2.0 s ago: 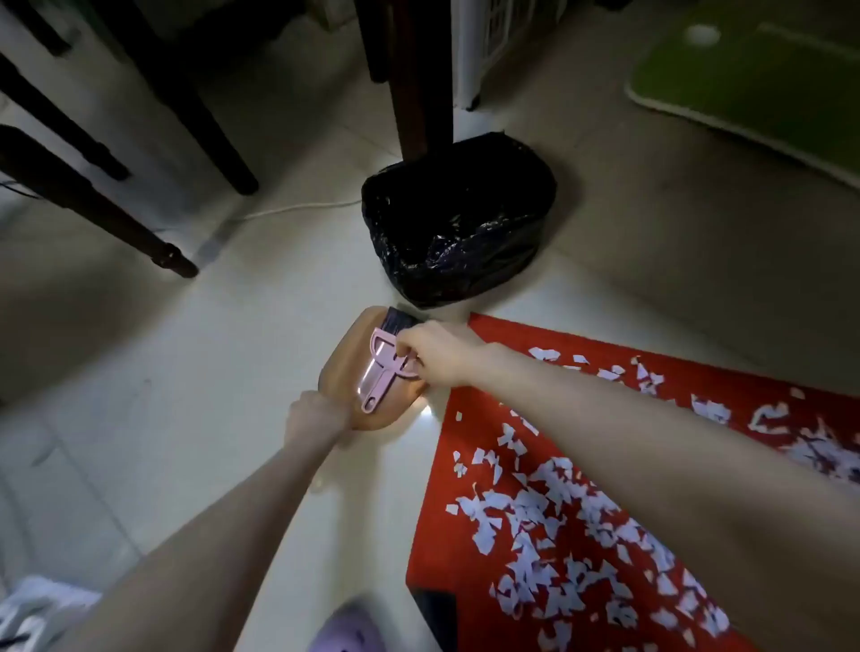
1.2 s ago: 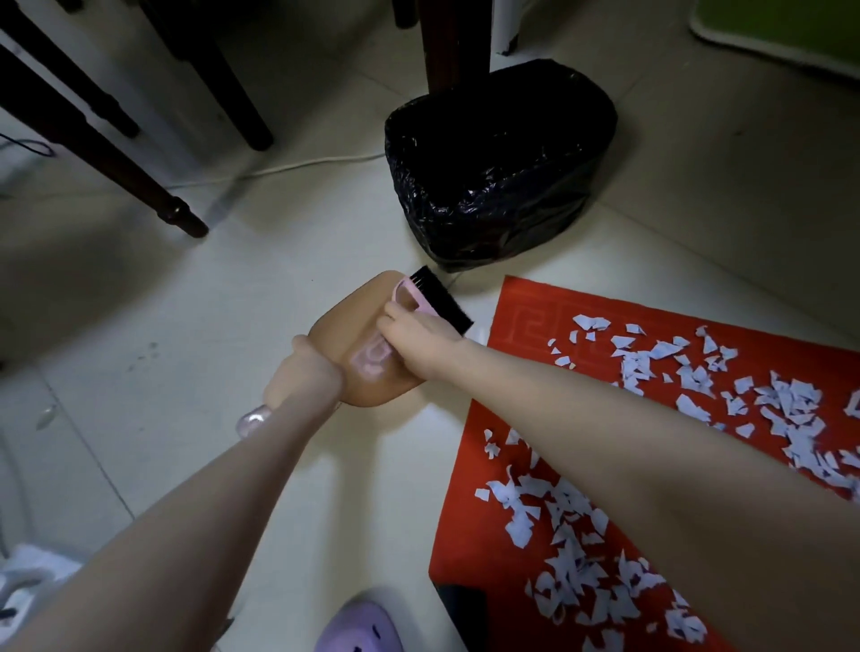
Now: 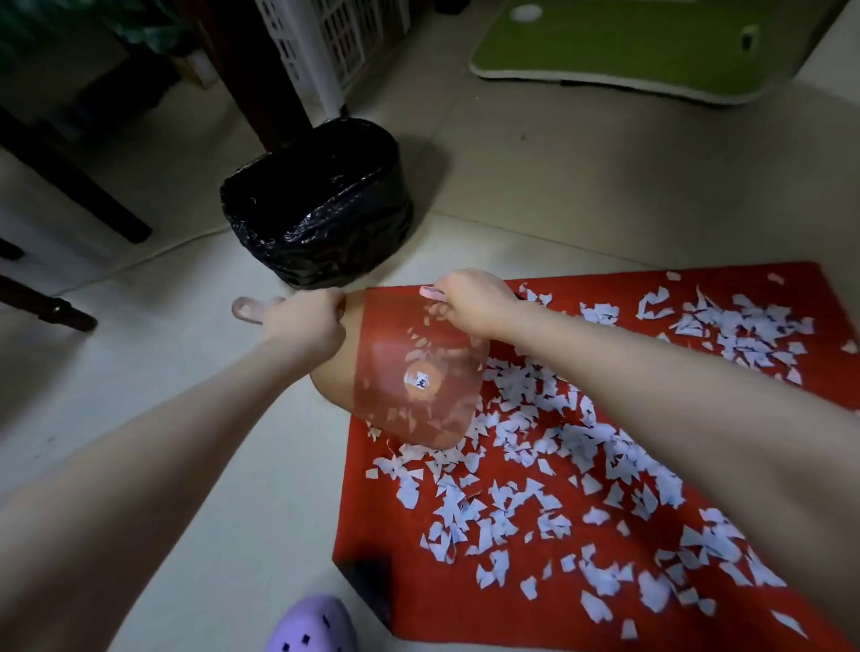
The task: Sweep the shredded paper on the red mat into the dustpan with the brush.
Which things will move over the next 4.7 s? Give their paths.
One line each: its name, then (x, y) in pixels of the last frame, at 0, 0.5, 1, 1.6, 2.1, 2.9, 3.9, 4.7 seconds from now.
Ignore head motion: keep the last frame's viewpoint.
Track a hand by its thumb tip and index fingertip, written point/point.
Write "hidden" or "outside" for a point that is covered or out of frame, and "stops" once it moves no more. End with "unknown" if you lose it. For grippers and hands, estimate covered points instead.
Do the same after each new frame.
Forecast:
translucent orange dustpan: (396, 366) (425, 335) (430, 335) (470, 281) (466, 219) (475, 176) (456, 207) (459, 218)
pink hand brush: (437, 293) (576, 309) (547, 296) (598, 329) (577, 274) (470, 288) (438, 346) (430, 374)
white shredded paper scraps: (578, 437) (578, 437) (578, 437) (578, 437) (578, 437) (570, 429) (571, 396) (563, 416)
left hand: (315, 317)/(333, 316) (361, 274)/(372, 279) (360, 285)/(374, 286) (401, 277)/(344, 258) (411, 262)/(425, 249) (422, 242)/(437, 222) (405, 258)/(416, 242) (402, 264)/(416, 248)
right hand: (442, 300)/(450, 313) (514, 356)/(526, 279) (546, 337)/(546, 297) (544, 284)/(546, 304) (599, 207)/(574, 236) (480, 271)/(473, 270) (440, 335)/(434, 346) (432, 361)/(421, 340)

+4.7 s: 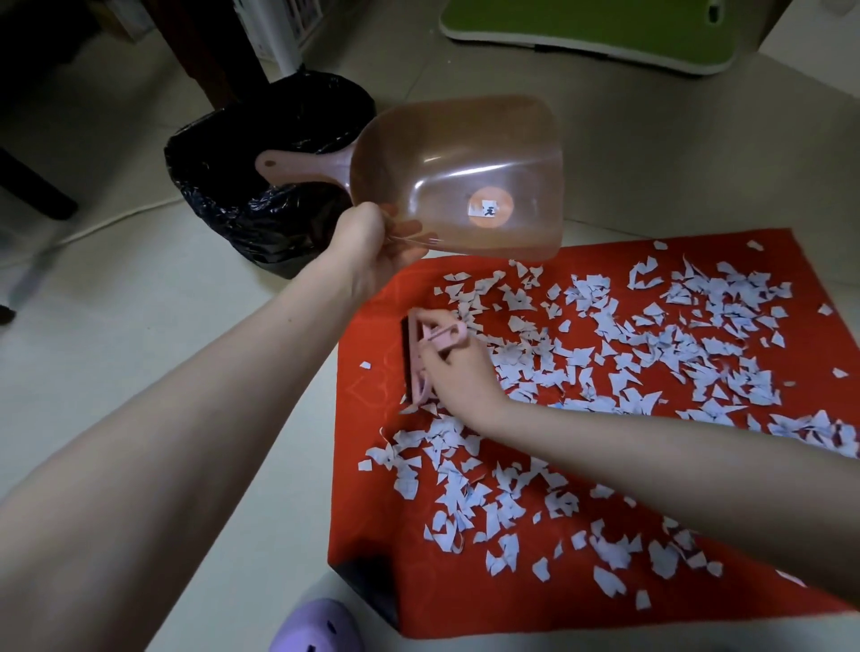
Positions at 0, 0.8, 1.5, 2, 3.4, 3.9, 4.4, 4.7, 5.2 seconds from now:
translucent orange dustpan: (453, 177) (469, 198) (477, 210) (482, 212) (482, 209) (507, 222) (523, 234) (533, 239) (535, 245)
pink hand brush: (426, 354) (416, 380) (436, 411) (436, 418) (455, 365) (446, 519) (457, 474) (462, 476) (479, 430)
white shredded paper scraps: (571, 390) (582, 406) (591, 403) (598, 409) (599, 400) (606, 409) (611, 414) (615, 416) (622, 418)
left hand: (391, 231)/(404, 213) (406, 244)/(418, 229) (411, 250)/(424, 237) (415, 254)/(428, 239) (416, 251)/(429, 236) (438, 258)/(454, 244) (453, 267)/(468, 255) (463, 265)/(480, 261) (466, 269)/(484, 262)
right hand: (427, 340)/(414, 317) (418, 370)/(409, 341) (437, 403)/(420, 378) (427, 402)/(421, 403) (455, 349)/(442, 324) (440, 498)/(412, 481) (452, 466)/(432, 443) (449, 455)/(441, 455) (481, 427)/(458, 408)

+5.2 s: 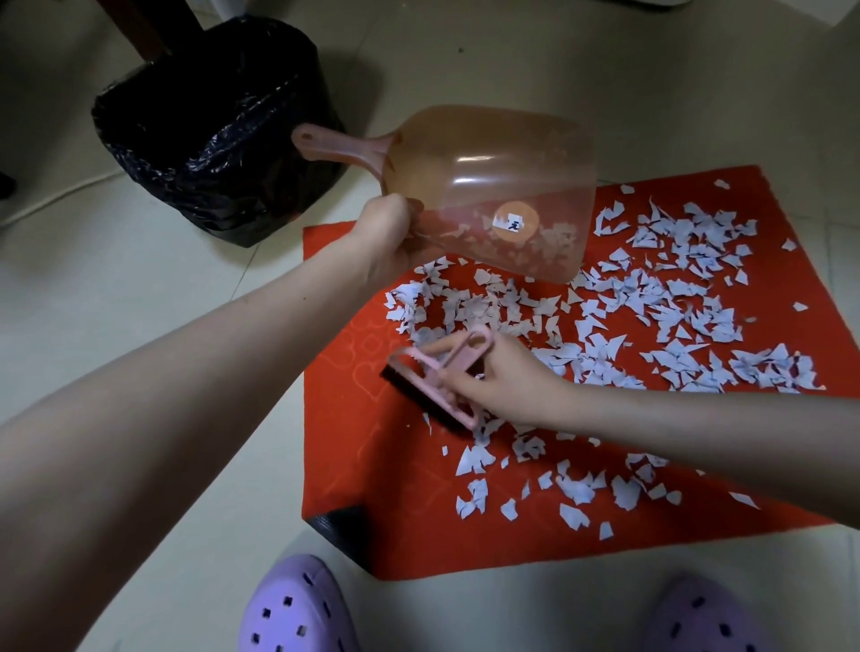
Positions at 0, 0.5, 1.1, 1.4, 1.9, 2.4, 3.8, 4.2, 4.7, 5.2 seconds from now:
translucent orange dustpan: (484, 187) (488, 187) (486, 184) (490, 190) (493, 197) (498, 201) (475, 169) (467, 155) (460, 161) (453, 146)
pink hand brush: (437, 380) (432, 373) (460, 383) (468, 437) (466, 371) (471, 421) (464, 324) (403, 314) (444, 292) (461, 287)
white shredded paper scraps: (578, 359) (578, 352) (585, 349) (583, 355) (592, 353) (587, 361) (587, 321) (572, 322) (575, 317) (557, 354)
left hand: (416, 218)/(433, 209) (420, 220)/(439, 210) (420, 219)/(439, 211) (426, 226)/(448, 214) (423, 237)/(448, 222) (422, 237)/(449, 226) (407, 212)/(423, 199) (402, 207)/(420, 194) (395, 214)/(408, 198) (392, 206)/(406, 191)
right hand: (438, 377)/(416, 361) (427, 374)/(408, 362) (462, 376)/(440, 356) (469, 422)/(442, 408) (476, 370)/(451, 348) (466, 414)/(442, 402) (462, 311)/(447, 304) (408, 300)/(403, 308) (448, 281)/(432, 265) (464, 266)/(449, 260)

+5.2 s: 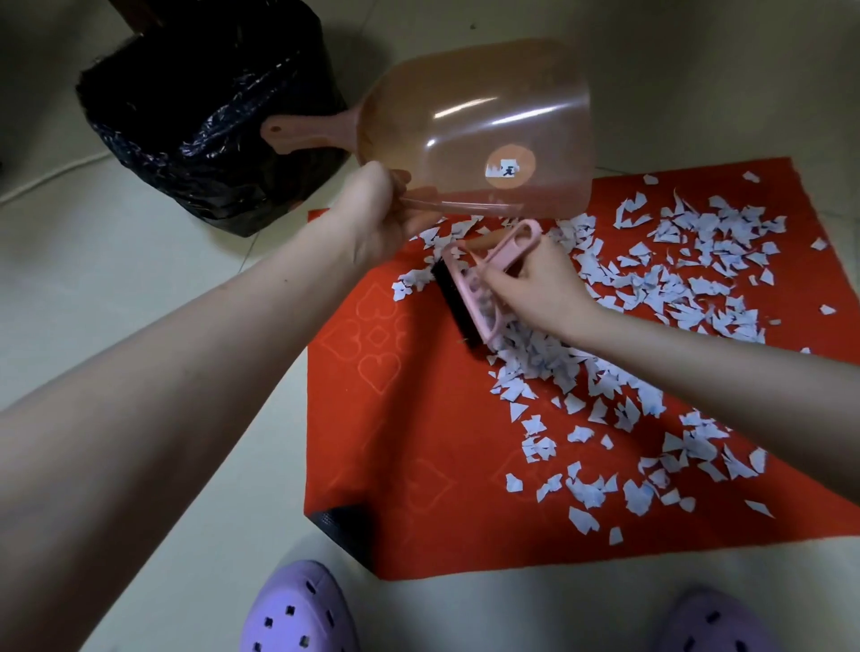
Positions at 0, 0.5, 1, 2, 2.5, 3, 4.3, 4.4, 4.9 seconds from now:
translucent orange dustpan: (472, 132) (462, 115) (448, 86) (465, 101) (479, 115) (482, 116) (504, 114) (514, 115) (519, 123)
pink hand brush: (476, 286) (447, 270) (429, 222) (552, 175) (535, 226) (515, 207) (615, 173) (604, 183) (632, 188)
white shredded paper scraps: (578, 360) (564, 361) (563, 362) (591, 341) (593, 341) (593, 348) (600, 351) (604, 351) (609, 355)
left hand: (404, 197)/(420, 181) (397, 186)/(412, 168) (394, 158)/(405, 147) (411, 176)/(425, 164) (416, 186)/(428, 172) (421, 188)/(432, 174) (439, 185)/(451, 171) (447, 187)/(460, 173) (451, 191)/(464, 177)
right hand: (480, 264)/(464, 257) (453, 258)/(446, 248) (432, 203)/(424, 199) (532, 165)/(544, 176) (541, 227)/(525, 220) (523, 206)/(518, 191) (612, 184)/(605, 192) (599, 196)/(609, 202) (628, 200)/(620, 186)

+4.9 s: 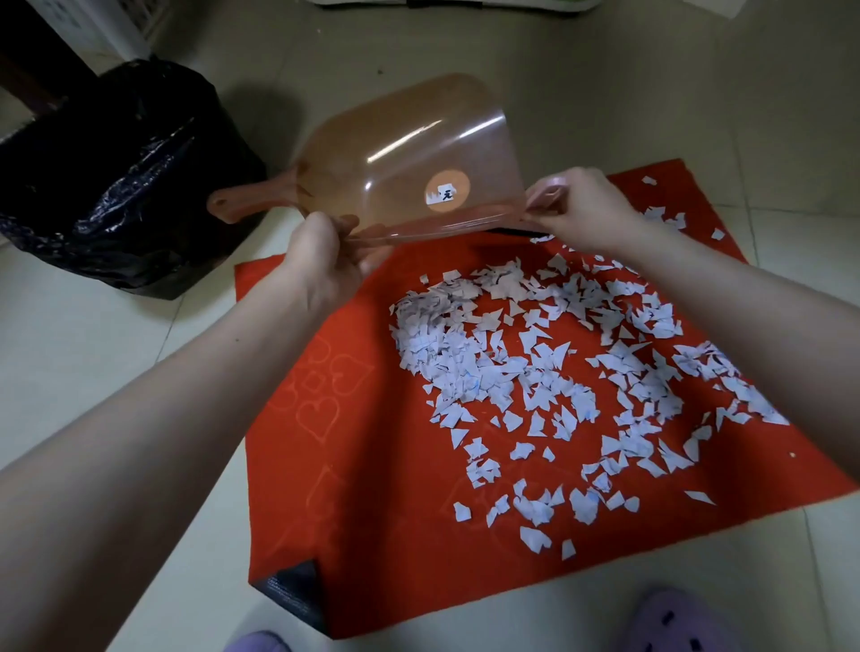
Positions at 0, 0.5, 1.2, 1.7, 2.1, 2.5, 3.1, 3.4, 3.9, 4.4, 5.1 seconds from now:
translucent orange dustpan: (407, 164) (432, 146) (471, 142) (482, 154) (492, 153) (504, 158) (518, 153) (520, 164) (527, 162) (525, 173) (520, 164)
pink hand brush: (527, 210) (543, 185) (580, 205) (602, 180) (643, 168) (672, 169) (698, 175) (683, 175) (716, 172) (672, 190) (624, 221)
white shredded paper scraps: (535, 370) (536, 365) (560, 356) (552, 365) stops
left hand: (354, 234)/(365, 219) (380, 216)/(389, 202) (427, 215)/(441, 199) (435, 225)/(454, 209) (435, 203)/(461, 202) (450, 209)/(476, 206) (461, 205)/(491, 202) (466, 216)/(492, 212) stops
right hand: (524, 221)/(517, 208) (542, 184)/(538, 172) (584, 205)/(580, 198) (605, 179)/(615, 177) (648, 156)/(660, 153) (676, 161)/(682, 169) (707, 134)/(709, 172) (672, 145)/(689, 169) (715, 125)/(723, 161) (695, 154)/(692, 159) (624, 197)/(621, 199)

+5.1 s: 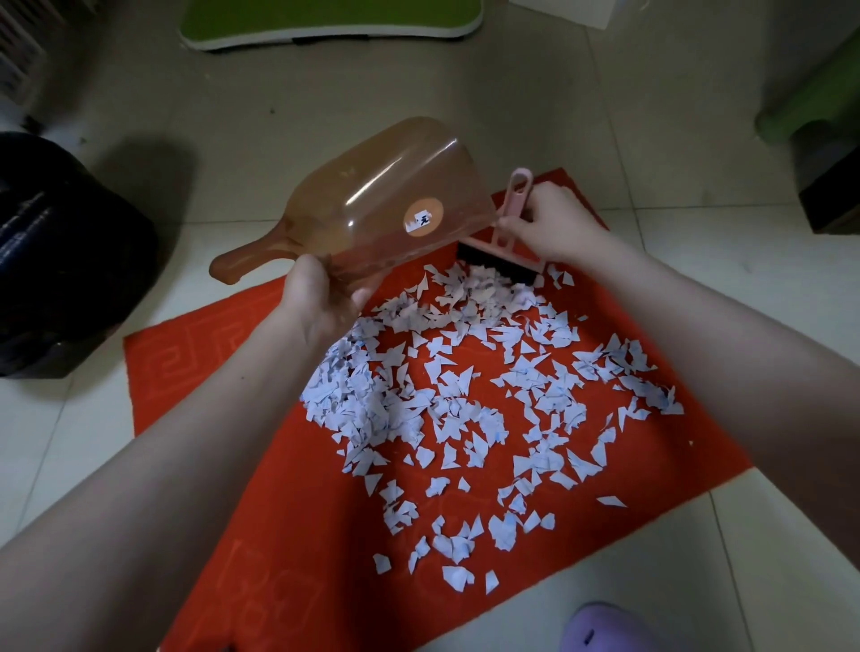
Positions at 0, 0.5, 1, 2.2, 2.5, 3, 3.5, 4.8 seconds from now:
translucent orange dustpan: (383, 203) (383, 204) (398, 206) (424, 223) (428, 228) (425, 228) (441, 231) (424, 229)
pink hand brush: (504, 242) (515, 241) (562, 213) (604, 192) (598, 221) (628, 215) (660, 218) (612, 238)
left hand: (341, 259)/(366, 251) (339, 260)/(367, 251) (356, 260)/(381, 249) (370, 272)/(394, 265) (376, 274)/(402, 271) (372, 277)/(398, 270) (387, 276)/(410, 269) (370, 276)/(397, 268)
right hand: (497, 220)/(498, 221) (510, 236)/(511, 233) (565, 198)/(560, 192) (605, 193)/(605, 189) (606, 216)/(602, 214) (639, 213)/(645, 220) (677, 212)/(668, 206) (626, 227)/(620, 221)

